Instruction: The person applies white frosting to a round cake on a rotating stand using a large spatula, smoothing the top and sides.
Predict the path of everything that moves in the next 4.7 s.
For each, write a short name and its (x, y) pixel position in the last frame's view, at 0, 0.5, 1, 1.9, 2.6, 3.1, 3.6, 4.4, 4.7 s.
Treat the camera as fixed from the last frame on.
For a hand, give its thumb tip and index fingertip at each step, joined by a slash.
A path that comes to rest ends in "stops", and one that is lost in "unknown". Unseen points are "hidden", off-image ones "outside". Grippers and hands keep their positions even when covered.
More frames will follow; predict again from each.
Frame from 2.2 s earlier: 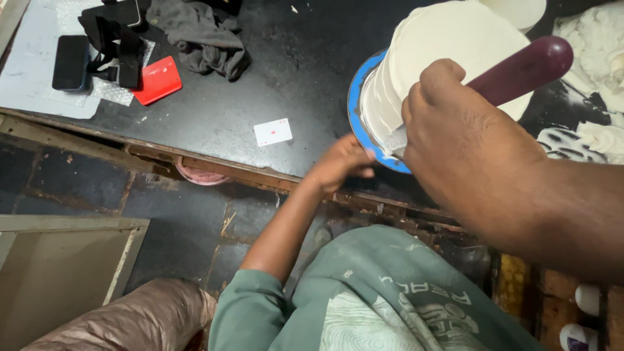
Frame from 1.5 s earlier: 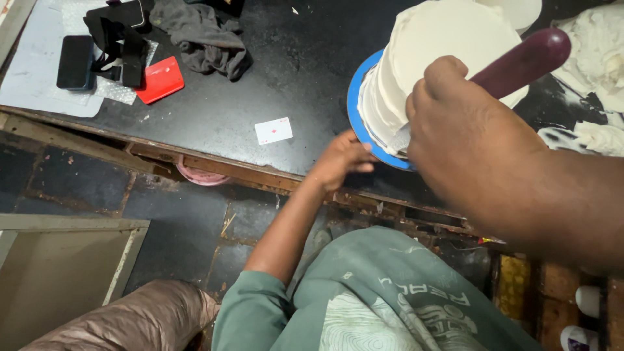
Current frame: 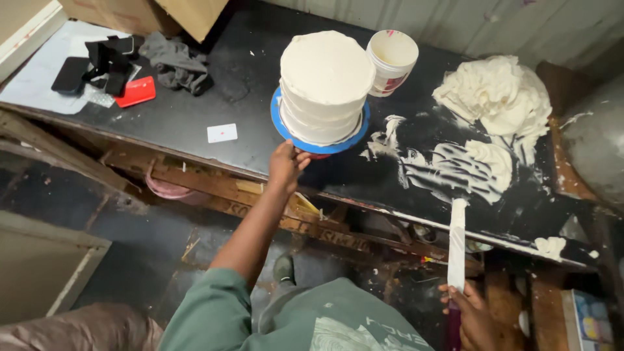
long spatula with maroon handle: (456, 273) (469, 294) (518, 232) (463, 214) (497, 252) (409, 220) (455, 237) (405, 212) (490, 122)
round white frosted cake: (325, 86) (320, 93) (318, 93) (318, 93) (318, 93) (318, 93) (340, 94) (329, 98) (314, 91)
blue rotating cake stand: (320, 117) (315, 124) (314, 126) (314, 126) (314, 126) (314, 126) (332, 126) (322, 127) (311, 120)
left hand: (288, 140)/(298, 142) (322, 162)/(329, 160) (299, 255)/(303, 254) (283, 257)/(287, 254) (299, 253)/(301, 251) (307, 204)/(310, 197) (306, 157)/(315, 159) (271, 133)/(280, 129) (282, 146)/(291, 141)
right hand: (450, 287)/(445, 281) (465, 306)/(458, 298) (516, 244)/(520, 228) (463, 216)/(456, 204) (490, 260)/(497, 243) (409, 229)/(411, 214) (461, 265)/(465, 243) (410, 227)/(410, 216) (497, 161)/(490, 148)

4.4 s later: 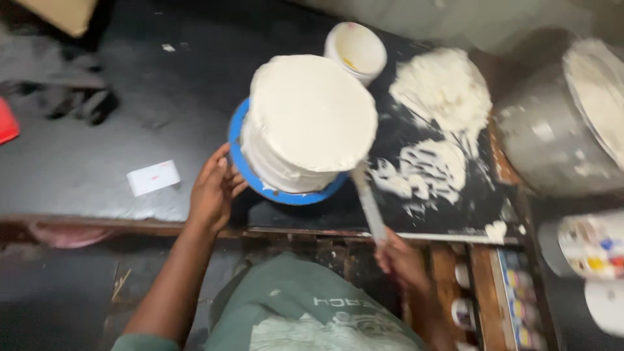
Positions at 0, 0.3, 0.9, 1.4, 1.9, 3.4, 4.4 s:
long spatula with maroon handle: (375, 224) (478, 152) (362, 118) (267, 105) (355, 93) (343, 120) (339, 119)
round white frosted cake: (306, 122) (291, 118) (311, 128) (303, 132) (299, 120) (319, 106) (322, 106)
left hand: (224, 161)/(233, 151) (246, 182)/(252, 168) (260, 171)/(275, 164) (286, 192)/(294, 181) (255, 169)/(262, 160) (255, 163)/(262, 156) (265, 179)/(271, 170)
right hand: (384, 241)/(379, 226) (486, 196)/(475, 178) (417, 154)/(361, 118) (285, 134)/(257, 111) (337, 158)/(328, 138) (352, 178)/(339, 145) (350, 177)/(337, 149)

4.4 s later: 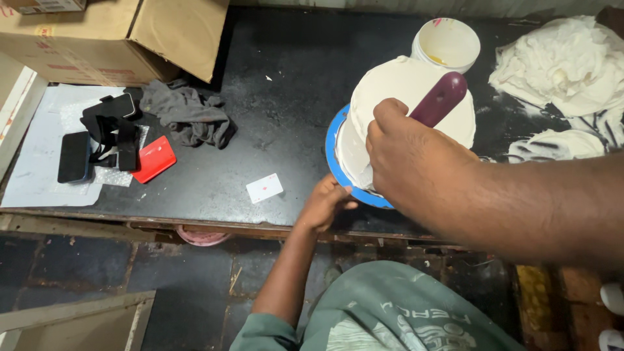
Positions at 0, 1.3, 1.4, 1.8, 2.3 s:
left hand: (348, 184)/(354, 174) (337, 175)/(340, 162) (346, 184)/(350, 172) (345, 182)/(347, 168) (335, 172)/(333, 153)
right hand: (434, 179)/(417, 152) (448, 193)/(427, 156) (450, 193)/(428, 155) (446, 185)/(426, 158) (451, 186)/(426, 154)

